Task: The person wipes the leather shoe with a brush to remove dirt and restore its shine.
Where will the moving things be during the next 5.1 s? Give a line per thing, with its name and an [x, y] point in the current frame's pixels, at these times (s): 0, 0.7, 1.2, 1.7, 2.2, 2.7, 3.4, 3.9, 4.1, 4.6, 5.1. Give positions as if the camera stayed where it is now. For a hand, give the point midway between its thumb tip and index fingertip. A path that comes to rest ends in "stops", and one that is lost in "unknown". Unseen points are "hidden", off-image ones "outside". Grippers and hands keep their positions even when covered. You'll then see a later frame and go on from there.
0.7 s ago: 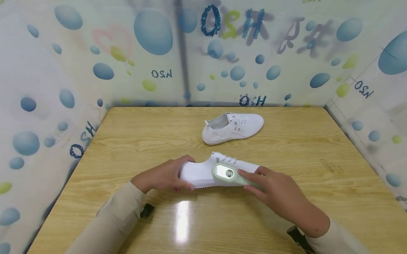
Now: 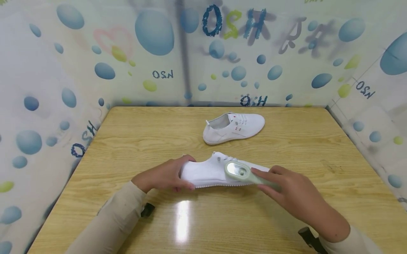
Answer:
light green shoe brush: [249, 175] [245, 177] [247, 177] [236, 177] [261, 175] [250, 175] [258, 175] [260, 173] [258, 172] [264, 176] [260, 185]
left hand: [193, 177] [193, 177] [193, 177] [193, 177] [192, 177] [192, 177] [192, 177] [189, 173] [187, 173] [185, 181] [185, 179]
right hand: [251, 180] [247, 181] [249, 181] [238, 182] [263, 179] [252, 180] [260, 179] [262, 177] [260, 176] [263, 179] [258, 187]

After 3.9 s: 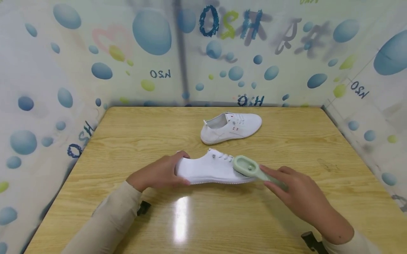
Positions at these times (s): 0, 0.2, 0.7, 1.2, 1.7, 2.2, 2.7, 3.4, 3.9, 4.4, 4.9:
white leather shoe: [216, 169] [216, 167] [218, 178] stops
light green shoe brush: [258, 172] [255, 171] [261, 175] [257, 183] [260, 176] [254, 175] [253, 179] [254, 178] [258, 181] [260, 179] [256, 174]
left hand: [187, 173] [185, 172] [183, 181] [183, 179] [182, 182] stops
right hand: [260, 176] [257, 175] [260, 178] [256, 186] [258, 180] [254, 179] [252, 183] [252, 181] [255, 184] [256, 182] [254, 177]

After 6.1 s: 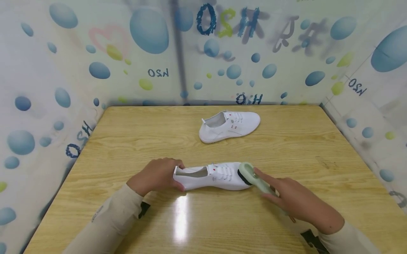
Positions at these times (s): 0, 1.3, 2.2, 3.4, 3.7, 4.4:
white leather shoe: [216, 176] [217, 166] [217, 172] [217, 178] stops
light green shoe brush: [256, 179] [260, 162] [255, 163] [241, 170] [230, 169] [220, 174]
left hand: [180, 181] [187, 165] stops
right hand: [254, 182] [259, 165] [258, 167] [245, 172] [232, 171] [222, 177]

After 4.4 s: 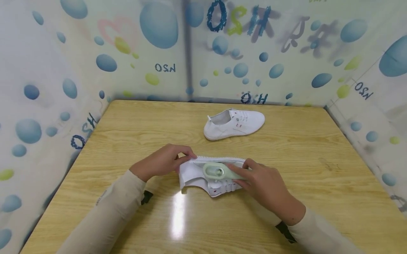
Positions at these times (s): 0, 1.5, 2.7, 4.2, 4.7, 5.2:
light green shoe brush: [225, 172] [212, 171] [236, 171] [239, 171] [223, 170] [216, 171]
right hand: [227, 175] [214, 175] [238, 175] [242, 175] [224, 173] [219, 173]

